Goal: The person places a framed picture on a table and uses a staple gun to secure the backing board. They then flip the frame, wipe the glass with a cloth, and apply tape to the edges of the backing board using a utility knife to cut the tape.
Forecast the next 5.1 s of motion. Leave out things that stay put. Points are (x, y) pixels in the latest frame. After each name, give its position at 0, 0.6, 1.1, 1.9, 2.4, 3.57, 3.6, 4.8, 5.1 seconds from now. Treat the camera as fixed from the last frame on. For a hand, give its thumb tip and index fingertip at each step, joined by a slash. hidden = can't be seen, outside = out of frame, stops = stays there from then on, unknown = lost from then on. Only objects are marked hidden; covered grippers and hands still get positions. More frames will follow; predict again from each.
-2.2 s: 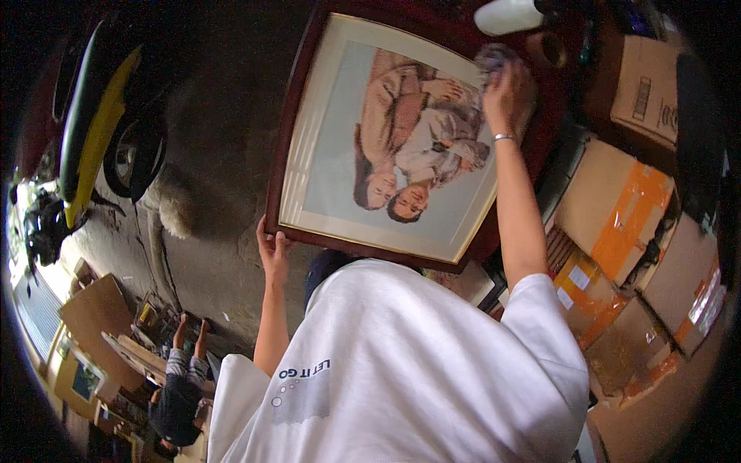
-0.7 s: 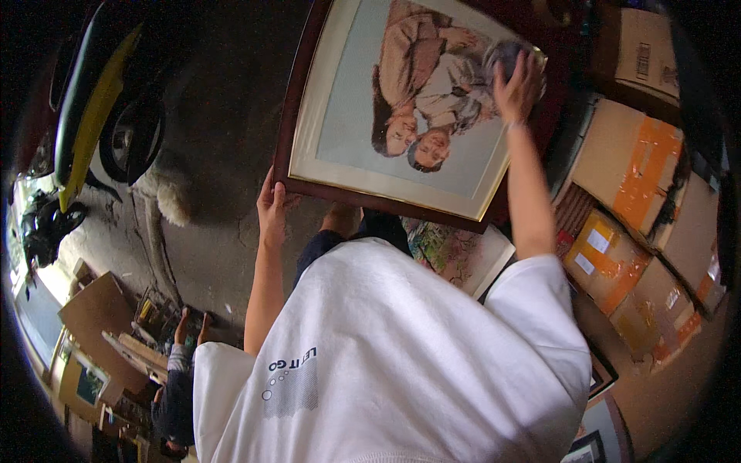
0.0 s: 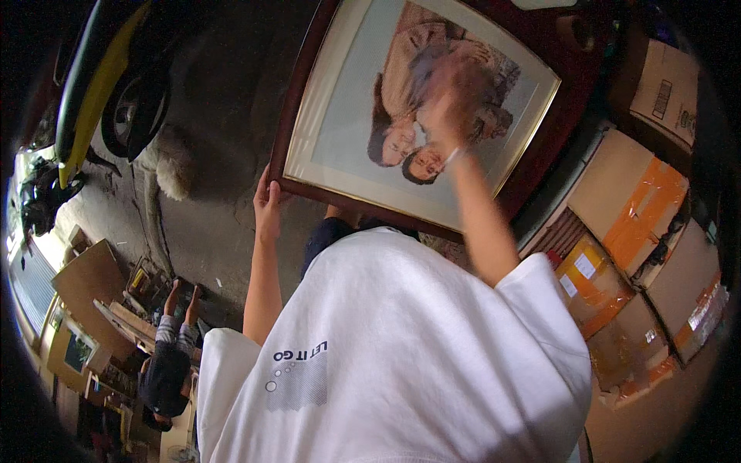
framed picture with wooden backing: (419, 106) (414, 112) (381, 118) (389, 106) (415, 101) (486, 129) (500, 100) (420, 121) (408, 102)
grey-white wiping cloth: (446, 75) (309, 87) (457, 218) (367, 67) outside hidden hidden hidden hidden
left hand: (275, 180)/(274, 165) (270, 183)/(268, 169) (258, 185)/(259, 169) (259, 185)/(258, 171) (277, 176)/(274, 160) (131, 167)/(105, 91) (145, 100)/(126, 40) (484, 40)/(482, 15) (464, 20)/(470, 2)
right hand: (430, 87)/(441, 63) (309, 95)/(307, 76) (430, 231)/(446, 209) (380, 83)/(385, 59) (497, 13)/outside (618, 274)/(636, 260) (624, 252)/(641, 241) (368, 218)/(372, 212) (351, 201)/(333, 206)

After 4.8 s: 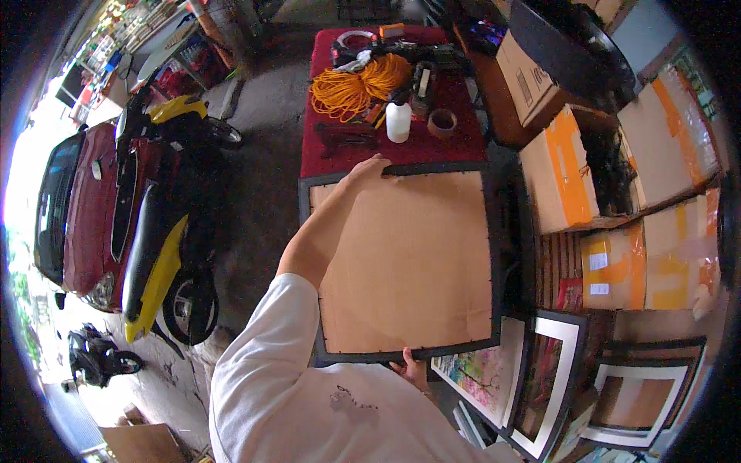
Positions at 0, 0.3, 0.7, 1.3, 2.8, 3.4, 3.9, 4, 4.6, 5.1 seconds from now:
framed picture with wooden backing: (402, 262) (388, 254) stops
roll of brown tape: (441, 123) (441, 123) (441, 123) (389, 233) (310, 352) (310, 326) (327, 328) (340, 330) (422, 324) (464, 357)
yellow and black utility knife: (375, 113) (375, 113) (375, 113) (375, 113) (375, 113) (404, 215) (389, 284) stops
left hand: (397, 180)/(389, 165) (386, 176)/(383, 161) (377, 218)/(376, 200) (353, 271)/(359, 266) (292, 349)/(298, 345) (291, 330)/(292, 323) (299, 301)/(317, 302) (304, 299)/(330, 298) (409, 288)/(410, 285) (456, 171)/(451, 167)
right hand: (401, 353)/(403, 348) (379, 343)/(369, 353) (412, 282)/(403, 279) (399, 238)/(406, 244) (391, 125)/(396, 134) (408, 219)/(415, 217) (359, 339)/(357, 313) (355, 354)/(356, 326) (415, 351)/(426, 340) (455, 365)/(461, 364)

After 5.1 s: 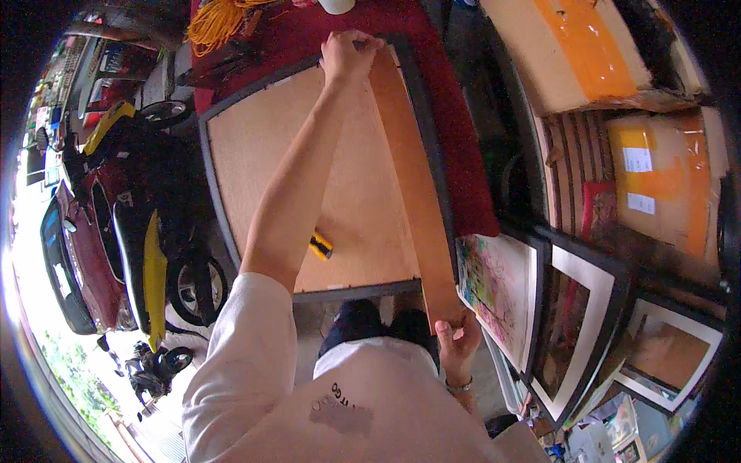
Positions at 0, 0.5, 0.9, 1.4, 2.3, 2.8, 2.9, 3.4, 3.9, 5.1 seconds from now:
roll of brown tape: (446, 315) (447, 280) (445, 281) (442, 310) (442, 312) (443, 314) (443, 314) (439, 288) (449, 301) hidden
left hand: (381, 46)/(374, 43) (397, 31)/(384, 29) (389, 29)/(362, 18) (399, 44)/(398, 22) (377, 27)/(390, 12) (370, 23)/(386, 11) (363, 21)/(390, 15) (390, 67)/(393, 43) (422, 299)/(433, 279) (233, 318)/(235, 309)
right hand: (436, 324)/(448, 317) (448, 292)/(456, 285) (445, 292)/(452, 289) (439, 312)/(443, 317) (444, 311)/(446, 321) (444, 313)/(445, 322) (445, 311)/(446, 320) (442, 294)/(443, 293) (481, 258)/(484, 255) (397, 293)/(404, 296)

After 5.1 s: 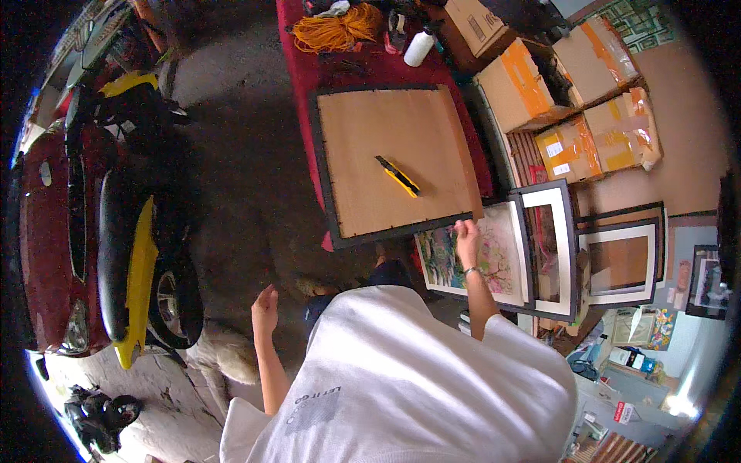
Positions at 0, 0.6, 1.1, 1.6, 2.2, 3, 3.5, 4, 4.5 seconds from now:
framed picture with wooden backing: (394, 160) (389, 163) (381, 168) (382, 174) (384, 173) (386, 169) stops
yellow and black utility knife: (398, 176) (398, 176) (398, 176) (398, 176) (398, 176) (394, 169) (463, 224) stops
left hand: (275, 293)/(272, 288) (410, 231)/(415, 236) (429, 238)/(422, 241) (451, 235)/(443, 238) (443, 229)/(442, 237) (455, 230)/(435, 232) (458, 242)/(439, 229) stops
right hand: (456, 221)/(457, 227) (466, 208)/(473, 206) (443, 159)/(454, 158) (428, 91)/(436, 91) (449, 193)/(461, 195) (401, 183)/(391, 167) (468, 227)/(454, 218) stops

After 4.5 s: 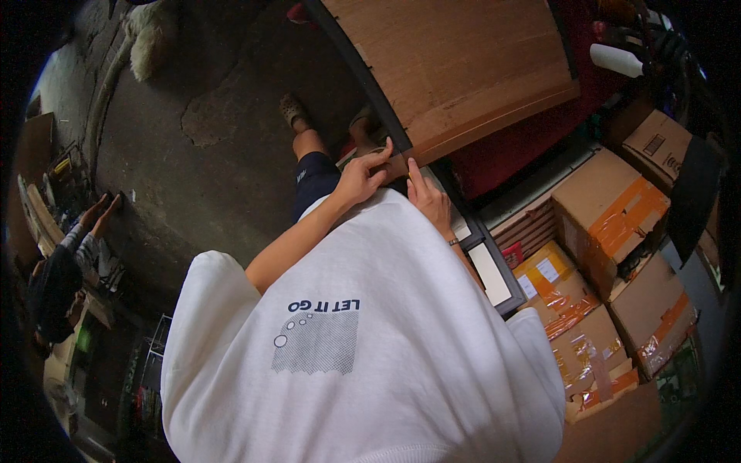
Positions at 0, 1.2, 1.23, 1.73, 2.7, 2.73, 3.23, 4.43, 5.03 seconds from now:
roll of brown tape: (372, 161) (360, 167) (359, 168) (387, 44) (405, 31) stops
yellow and black utility knife: (411, 174) hidden hidden (540, 148) (580, 97) (581, 100) (528, 12) stops
left hand: (383, 174)/(391, 143) (375, 186)/(403, 162) (376, 186)/(403, 162) (392, 75)/(415, 46) (472, 123)/(467, 115) (471, 122)/(466, 115) (475, 118)/(473, 110) (480, 103)/(472, 94) (480, 101)/(475, 92)
right hand: (409, 185)/(413, 158) (424, 181)/(427, 156) (426, 184)/(429, 159) (524, 147)/(531, 137) (568, 102)/(570, 89) (569, 105)/(571, 92) (564, 72)/(569, 73) (465, 125)/(484, 133) (400, 149)/(433, 156)

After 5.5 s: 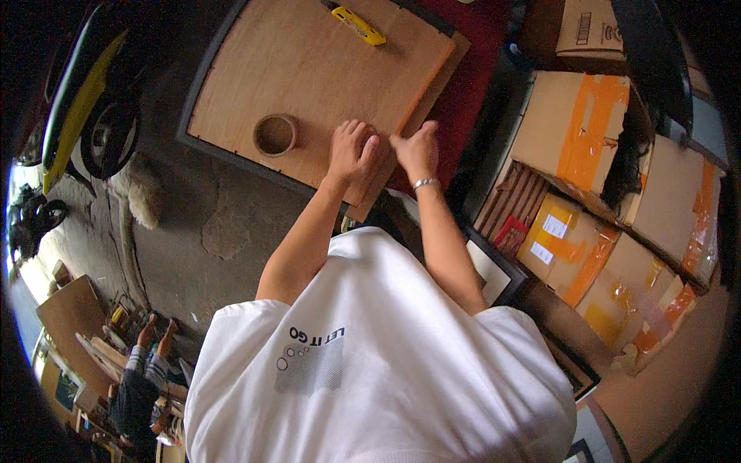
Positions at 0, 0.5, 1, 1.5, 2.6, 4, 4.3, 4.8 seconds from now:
left hand: (375, 138)/(366, 128) (375, 146)/(364, 135) (376, 147)/(365, 135) (376, 146)/(365, 132) (344, 167)/(348, 138) (345, 167)/(348, 137) (343, 167)/(347, 139) (343, 169)/(345, 144)
right hand: (394, 138)/(424, 125) (450, 49)/(473, 50) (443, 61)/(463, 68) (440, 60)/(462, 68) (391, 140)/(418, 134) (371, 172)/(416, 167) (407, 102)/(454, 108) (443, 41)/(486, 53)

